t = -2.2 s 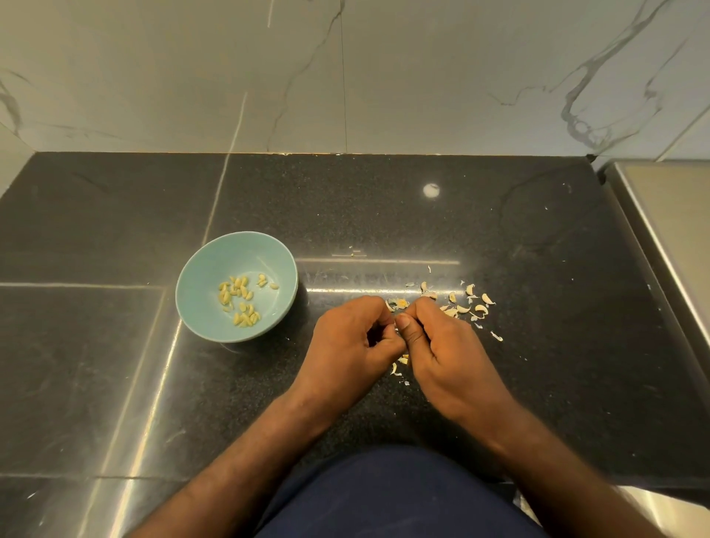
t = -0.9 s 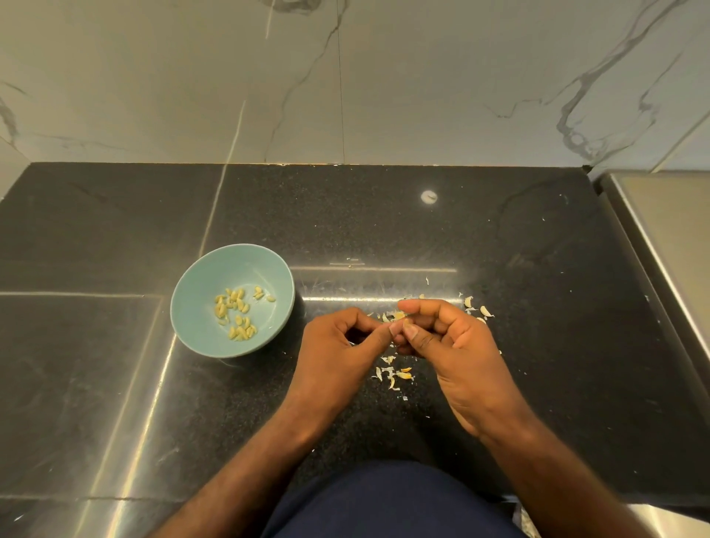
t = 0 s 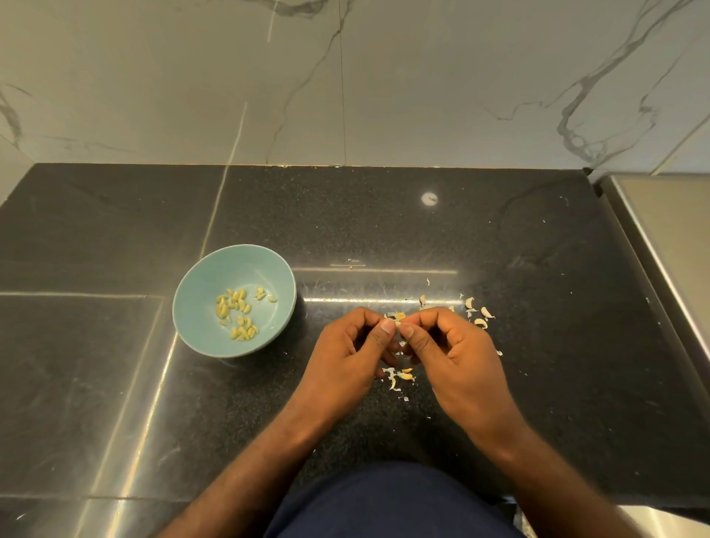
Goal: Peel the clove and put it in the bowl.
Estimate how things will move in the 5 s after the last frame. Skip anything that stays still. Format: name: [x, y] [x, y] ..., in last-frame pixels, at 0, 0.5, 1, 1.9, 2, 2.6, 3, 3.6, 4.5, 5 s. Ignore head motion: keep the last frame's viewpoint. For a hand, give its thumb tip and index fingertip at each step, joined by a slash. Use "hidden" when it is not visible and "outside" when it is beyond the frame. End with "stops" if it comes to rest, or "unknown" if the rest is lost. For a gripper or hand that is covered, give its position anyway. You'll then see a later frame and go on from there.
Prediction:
small pale garlic clove: [397, 324] [399, 327] [403, 330] [391, 328] [391, 330] [396, 323] [397, 321] [391, 321] [374, 322] [330, 309]
left hand: [392, 326]/[399, 334] [395, 329]/[400, 334] [392, 329]/[402, 338] [390, 326]/[389, 349] [390, 328]/[387, 354] [390, 321]/[391, 352] [391, 308]/[392, 343] [384, 321]/[387, 324] [364, 327]/[367, 318] [307, 350]/[321, 350]
right hand: [406, 328]/[397, 327] [403, 331]/[404, 338] [404, 330]/[405, 338] [394, 336]/[394, 348] [394, 334]/[399, 352] [397, 323]/[401, 352] [398, 320]/[401, 346] [395, 322]/[386, 332] [370, 333]/[371, 309] [305, 316]/[305, 293]

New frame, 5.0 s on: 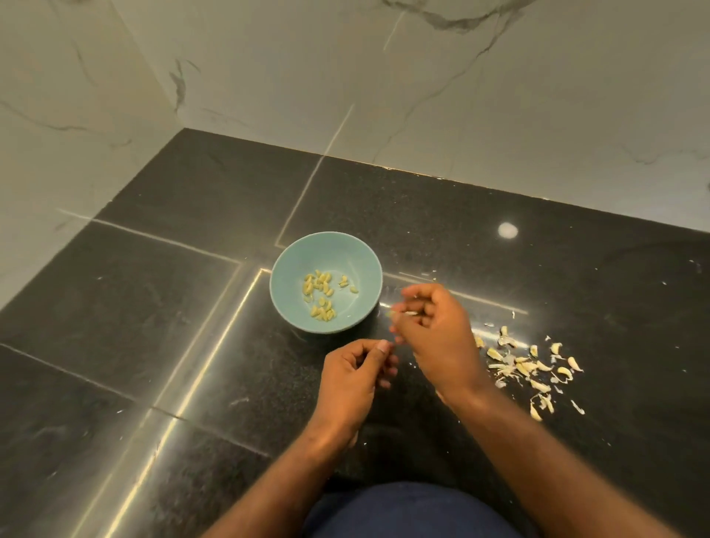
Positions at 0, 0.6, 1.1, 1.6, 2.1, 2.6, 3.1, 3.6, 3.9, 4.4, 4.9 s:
small pale garlic clove: [408, 314] [338, 299] stops
small pale garlic clove: [535, 412] [535, 412] [535, 412] [512, 401] [507, 377] [513, 374] [514, 371] [512, 371] [506, 373] [505, 376] [543, 398]
left hand: [385, 346]/[398, 351] [440, 372]/[436, 384] [446, 372]/[459, 363] [461, 375]/[467, 369] [496, 382]/[500, 378] [503, 369]/[511, 377] [503, 367]/[512, 370] [501, 369]/[507, 372] [498, 371]/[510, 376] [489, 368]/[498, 379] [464, 380]/[480, 381]
right hand: [392, 314]/[397, 292] [494, 374]/[492, 358] [546, 400]/[544, 401] [510, 399]/[510, 399] [508, 385]/[515, 366] [518, 380]/[529, 362] [513, 376]/[510, 363] [512, 377]/[507, 376] [506, 380]/[506, 385] [504, 380]/[506, 387] [555, 397]/[532, 381]

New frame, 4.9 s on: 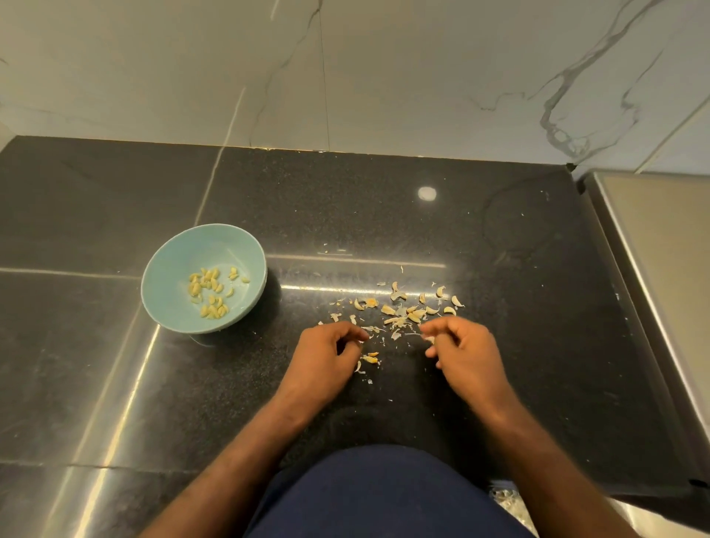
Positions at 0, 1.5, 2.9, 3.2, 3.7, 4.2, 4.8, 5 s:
small pale garlic clove: [429, 338] hidden hidden hidden [398, 346] [396, 353] [356, 323] [349, 318]
left hand: [356, 341]/[370, 338] [372, 341]/[379, 336] [346, 329]/[349, 330] [345, 327]/[346, 340] [387, 347]/[396, 349] [386, 357]/[396, 357] [351, 324]/[357, 331] [344, 316]/[349, 325]
right hand: [440, 335]/[419, 326] [412, 326]/[407, 320] [410, 348]/[407, 358] [402, 345]/[402, 351] [402, 352]/[398, 338] [405, 353]/[392, 342] [362, 329]/[351, 317] [348, 326]/[347, 315]

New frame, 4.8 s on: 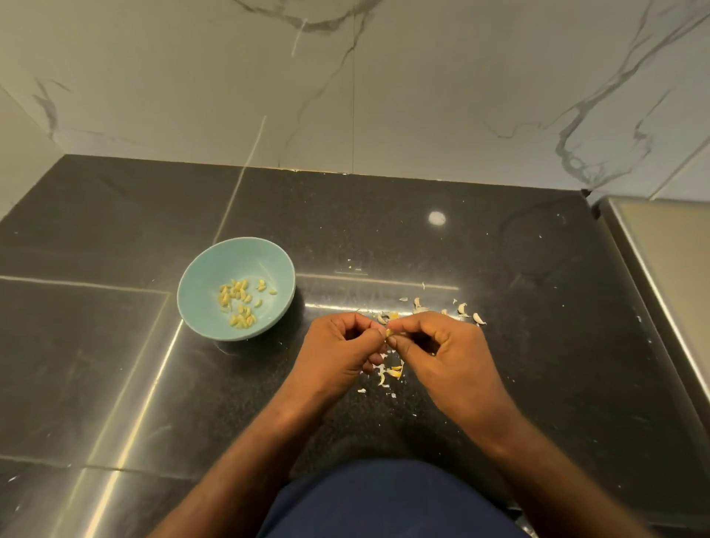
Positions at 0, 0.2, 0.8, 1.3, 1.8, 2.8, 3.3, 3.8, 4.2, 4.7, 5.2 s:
small pale garlic clove: [387, 332] [381, 327] [387, 313] [385, 316] [379, 308] [383, 311] [363, 305] [378, 314] [385, 324] stops
left hand: [382, 332]/[387, 339] [375, 325]/[380, 333] [363, 307]/[374, 297] [376, 319]/[382, 306] [373, 314]/[379, 307] [380, 319]/[386, 308] [359, 302]/[370, 302] [372, 312]/[376, 310] [377, 320]/[383, 316] [374, 319]/[382, 316] [370, 315]/[377, 312]
right hand: [392, 338]/[383, 325] [380, 334]/[380, 323] [390, 320]/[384, 309] [392, 320]/[381, 315] [387, 315]/[377, 311] [383, 317]/[383, 316] [401, 314]/[395, 330] [381, 318]/[375, 317] [384, 327]/[384, 334] [396, 325]/[388, 328] [397, 324]/[396, 320]

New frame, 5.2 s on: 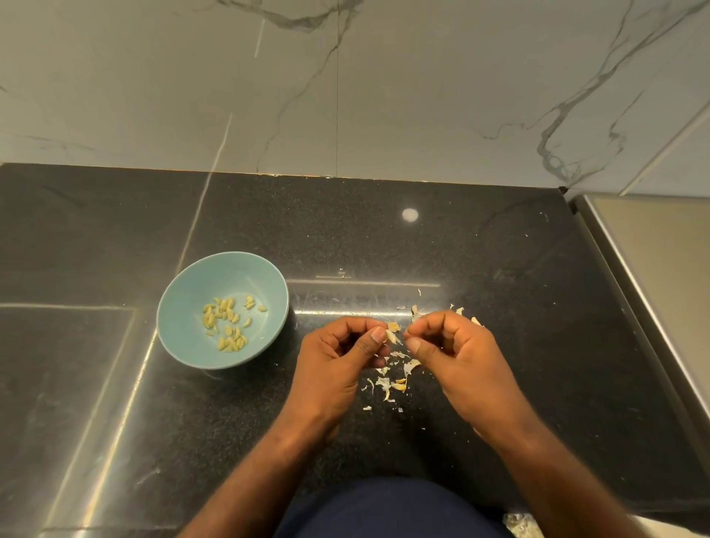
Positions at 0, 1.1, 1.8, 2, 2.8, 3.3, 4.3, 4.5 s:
left hand: [379, 334]/[385, 330] [392, 336]/[384, 356] [383, 329]/[390, 351] [386, 332]/[392, 352] [396, 343]/[397, 349] [388, 341]/[390, 347] [380, 343]/[388, 347] [380, 343]/[388, 347]
right hand: [406, 341]/[406, 337] [396, 335]/[394, 368] [418, 325]/[414, 333] [395, 347]/[388, 330] [396, 338]/[386, 358] [396, 334]/[385, 335] [387, 355]/[389, 337] [390, 355]/[388, 336]

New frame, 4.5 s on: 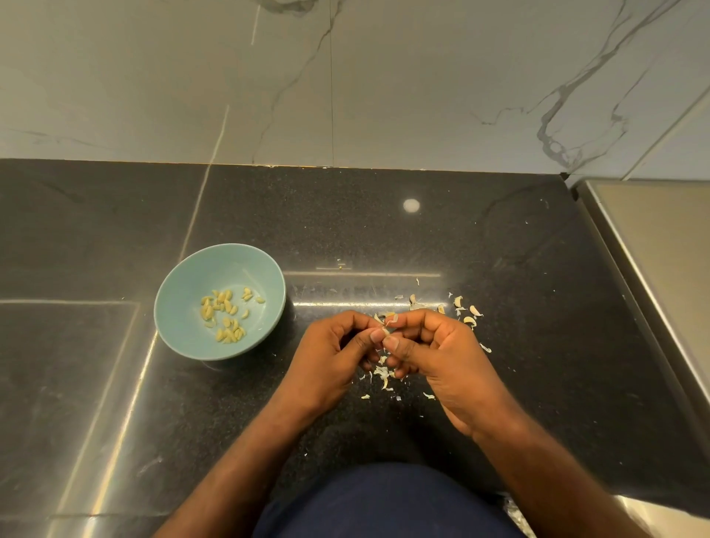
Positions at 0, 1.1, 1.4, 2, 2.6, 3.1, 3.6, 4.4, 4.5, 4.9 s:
small pale garlic clove: [386, 332] [371, 331] [375, 325] [377, 328] [360, 330] [332, 317] hidden hidden hidden hidden
left hand: [377, 333]/[385, 336] [368, 324]/[364, 311] [373, 326]/[365, 307] [374, 327]/[378, 338] [353, 325]/[360, 326] [329, 325]/[323, 314] [315, 332]/[327, 341] [387, 336]/[396, 332] [389, 336]/[396, 334] [386, 337]/[389, 328]
right hand: [386, 343]/[385, 325] [399, 338]/[394, 300] [393, 321]/[390, 305] [379, 333]/[381, 337] [363, 332]/[359, 325] [340, 322]/[334, 314] [276, 284]/[257, 270] [461, 353]/[465, 350] [451, 357]/[454, 350] [454, 346]/[447, 345]

